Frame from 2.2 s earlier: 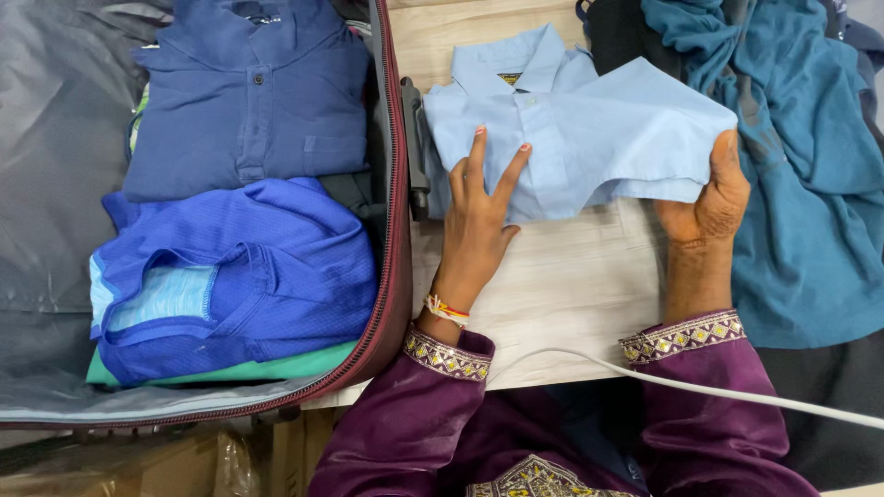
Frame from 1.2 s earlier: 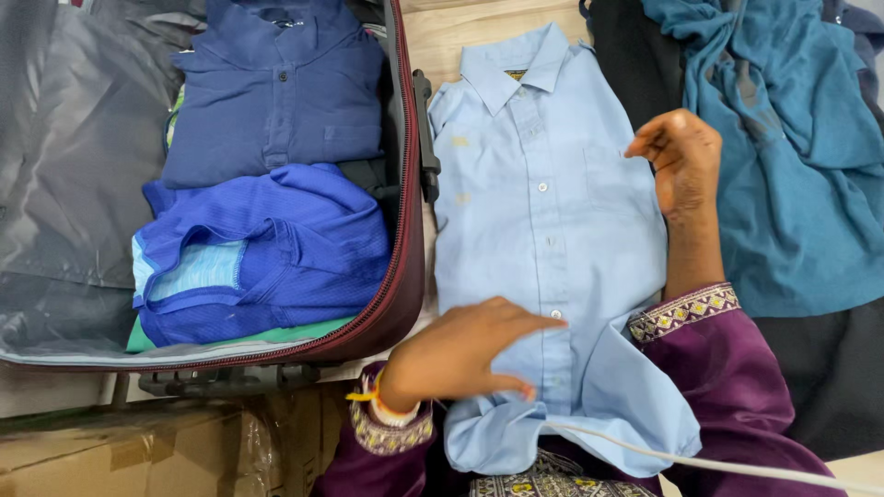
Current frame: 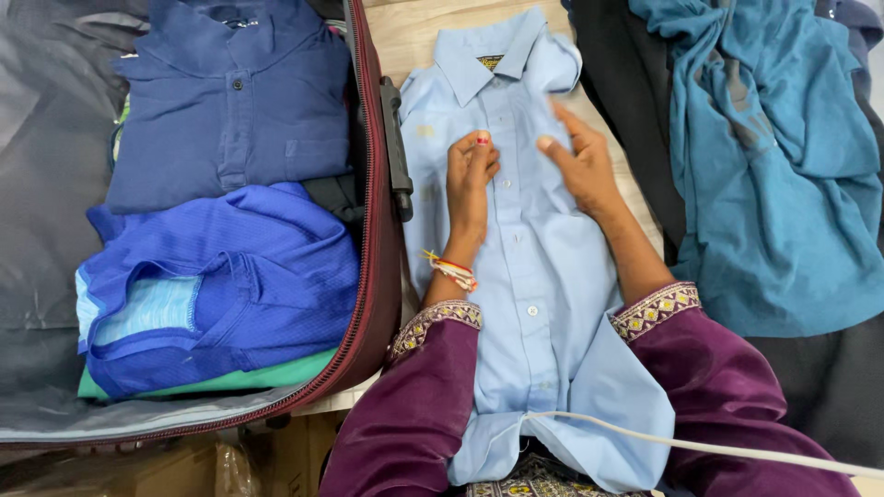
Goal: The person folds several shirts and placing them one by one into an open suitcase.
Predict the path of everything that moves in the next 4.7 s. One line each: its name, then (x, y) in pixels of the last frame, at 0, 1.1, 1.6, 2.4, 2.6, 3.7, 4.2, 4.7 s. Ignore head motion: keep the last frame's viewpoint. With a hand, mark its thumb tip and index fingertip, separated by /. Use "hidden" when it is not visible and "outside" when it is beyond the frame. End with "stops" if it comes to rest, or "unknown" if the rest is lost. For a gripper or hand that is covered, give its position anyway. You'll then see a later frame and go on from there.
light blue button-up shirt: (532, 248) (536, 245) (550, 245) (544, 251) (539, 249) (547, 249) stops
left hand: (482, 137)/(485, 132) (452, 142)/(473, 133) (528, 196)/(494, 141) (463, 184)/(448, 145) (444, 191)/(427, 169) (476, 157)/(488, 145) (415, 108)/(402, 96) (505, 215)/(485, 173)
right hand: (539, 141)/(546, 102) (655, 87)/(639, 89) (669, 103)/(701, 67) (504, 207)/(494, 167) (523, 187)/(527, 182) (537, 143)/(527, 145) (539, 145)/(536, 149) (536, 142)/(523, 151)

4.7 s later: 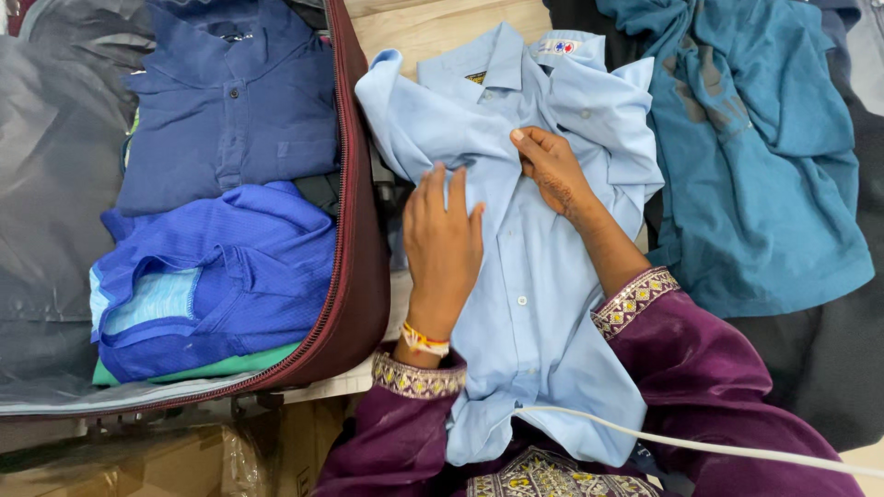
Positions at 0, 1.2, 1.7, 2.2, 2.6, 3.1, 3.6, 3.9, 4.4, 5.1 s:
light blue button-up shirt: (532, 242) (523, 241) (515, 233) (525, 234) (519, 258) (501, 257) (539, 292) (549, 284) (565, 290) (794, 200)
left hand: (482, 205)/(460, 164) (490, 190)/(477, 151) (464, 196)/(434, 170) (507, 209)/(469, 167) (513, 274)/(475, 229) (593, 352)/(547, 267) (510, 224)/(479, 207) (515, 207)/(463, 192) (555, 218)/(568, 197) (683, 46)/(702, 32)
right hand: (515, 134)/(504, 143) (598, 107)/(600, 75) (565, 124)/(577, 82) (520, 175)/(523, 115) (531, 185)/(538, 161) (465, 199)/(469, 144) (543, 224)/(517, 177) (581, 278)/(647, 212) (612, 301)/(597, 253) (877, 273)/(845, 236)

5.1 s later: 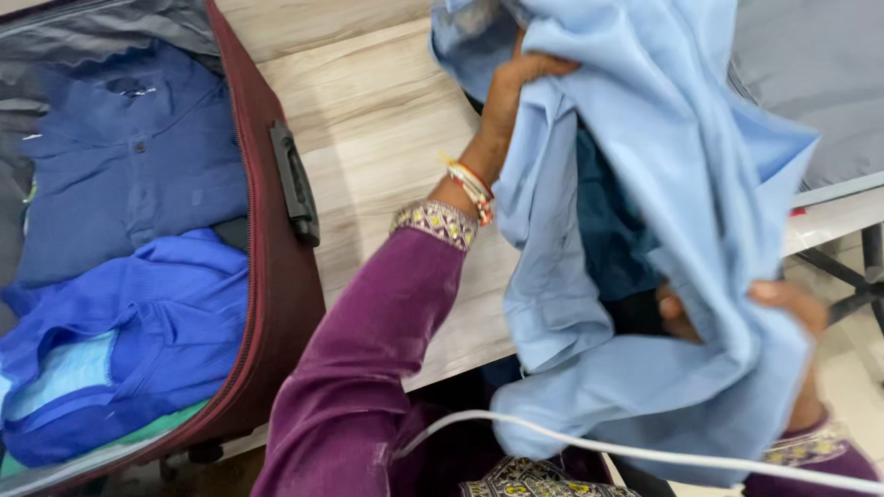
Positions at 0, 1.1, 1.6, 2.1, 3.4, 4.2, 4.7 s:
light blue button-up shirt: (663, 193) (675, 177) (676, 179) (645, 176) (648, 161) (508, 159) (508, 159)
left hand: (551, 73)/(565, 60) (610, 186)/(568, 132) (609, 199)/(550, 157) (672, 337)/(606, 257) (575, 317)/(564, 259) (331, 317)/(321, 268) (50, 203)/(34, 205)
right hand: (735, 247)/(714, 221) (707, 186)/(736, 174) (718, 174)/(762, 151) (685, 271)/(716, 183) (505, 124)/(500, 87) (433, 155)/(430, 129) (173, 129)/(166, 125)

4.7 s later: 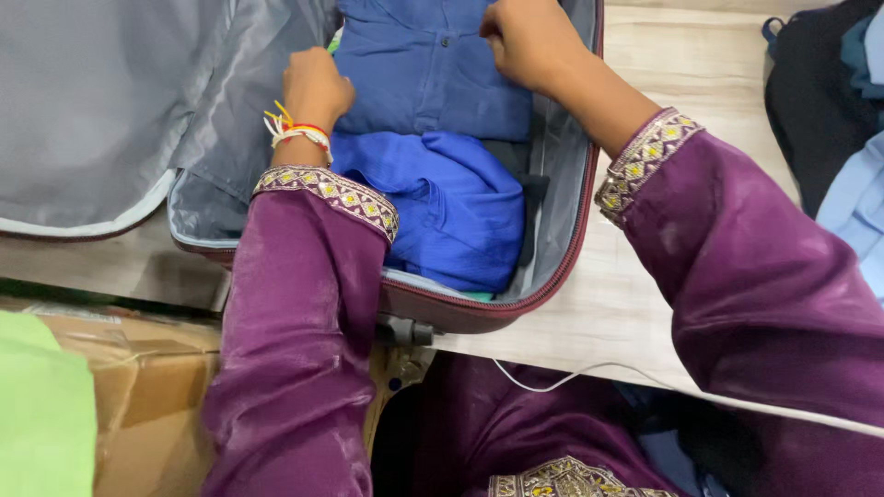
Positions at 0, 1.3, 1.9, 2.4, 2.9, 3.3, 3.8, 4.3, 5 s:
navy blue polo shirt: (435, 66) (436, 64) (446, 77) (447, 69) (452, 90) (454, 93) (446, 76) (702, 109) (686, 223)
left hand: (349, 66)/(334, 63) (335, 68)/(323, 67) (362, 107)/(347, 111) (365, 73)/(355, 77) (366, 68)/(351, 80) (382, 104)/(324, 35) (382, 90)/(365, 15) (625, 52)/(586, 2) (594, 224)/(608, 182)
right hand: (491, 37)/(485, 30) (516, 89)/(521, 71) (491, 94)/(542, 74) (503, 33)/(532, 48) (504, 61)/(522, 55) (506, 91)/outside (516, 60)/(481, 5) outside (765, 251)/(767, 206)

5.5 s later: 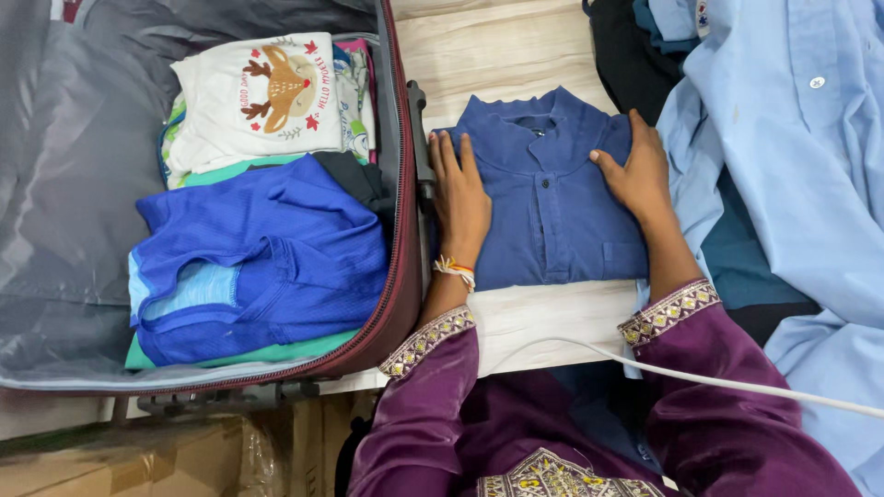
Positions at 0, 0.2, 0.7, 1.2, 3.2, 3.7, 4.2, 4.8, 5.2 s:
navy blue polo shirt: (544, 191) (545, 192) (544, 185) (543, 194) (560, 177) (541, 219) (549, 217) (537, 215) (537, 217)
left hand: (466, 182)/(462, 137) (460, 169)/(447, 125) (464, 150)/(466, 138) (486, 148)/(474, 135) (482, 20)/outside (532, 174)/(511, 137) (528, 168)/(515, 131) (500, 142)/(501, 144) (473, 139)/(478, 125)
right hand: (594, 152)/(635, 109) (593, 153)/(631, 120) (616, 132)/(622, 122) (573, 195)/(568, 161) (624, 31)/outside (545, 148)/(549, 112) (591, 139)/(613, 127) (521, 180)/(506, 161) (562, 130)/(568, 110)

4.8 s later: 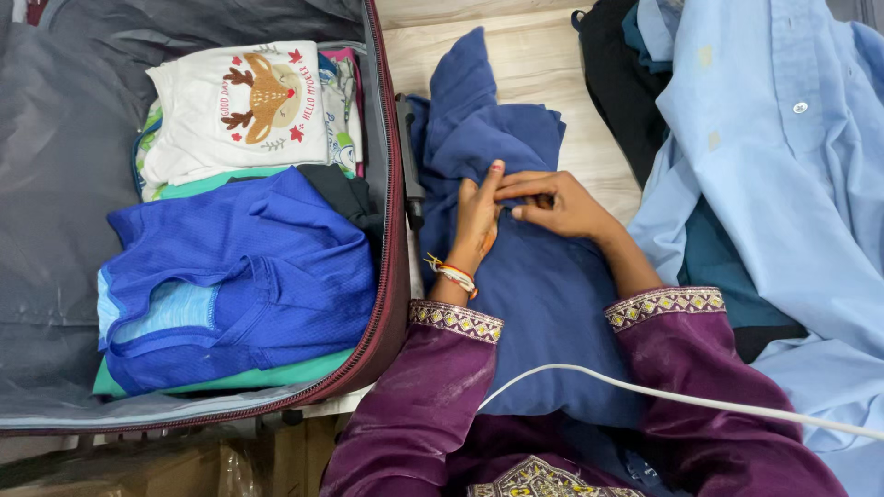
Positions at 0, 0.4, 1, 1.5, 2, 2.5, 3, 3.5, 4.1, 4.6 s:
navy blue polo shirt: (532, 242) (532, 243) (558, 220) (553, 241) (535, 242) (554, 245) (543, 241) (533, 248) (529, 252) (536, 256)
left hand: (495, 167)/(495, 168) (469, 165)/(473, 150) (471, 158)/(457, 128) (513, 180)/(510, 157) (480, 193)/(412, 172) (540, 216)/(567, 181) (492, 181)/(475, 179) (431, 195)/(442, 172) (465, 255)/(446, 213) (474, 346)/(469, 332)
right hand: (518, 208)/(502, 188) (557, 158)/(562, 138) (699, 95)/(705, 87) (620, 142)/(634, 113) (535, 173)/(569, 117) (580, 132)/(552, 129) (538, 165)/(543, 162) (525, 180)/(527, 145) (529, 183)/(531, 151) (530, 180)/(532, 152)

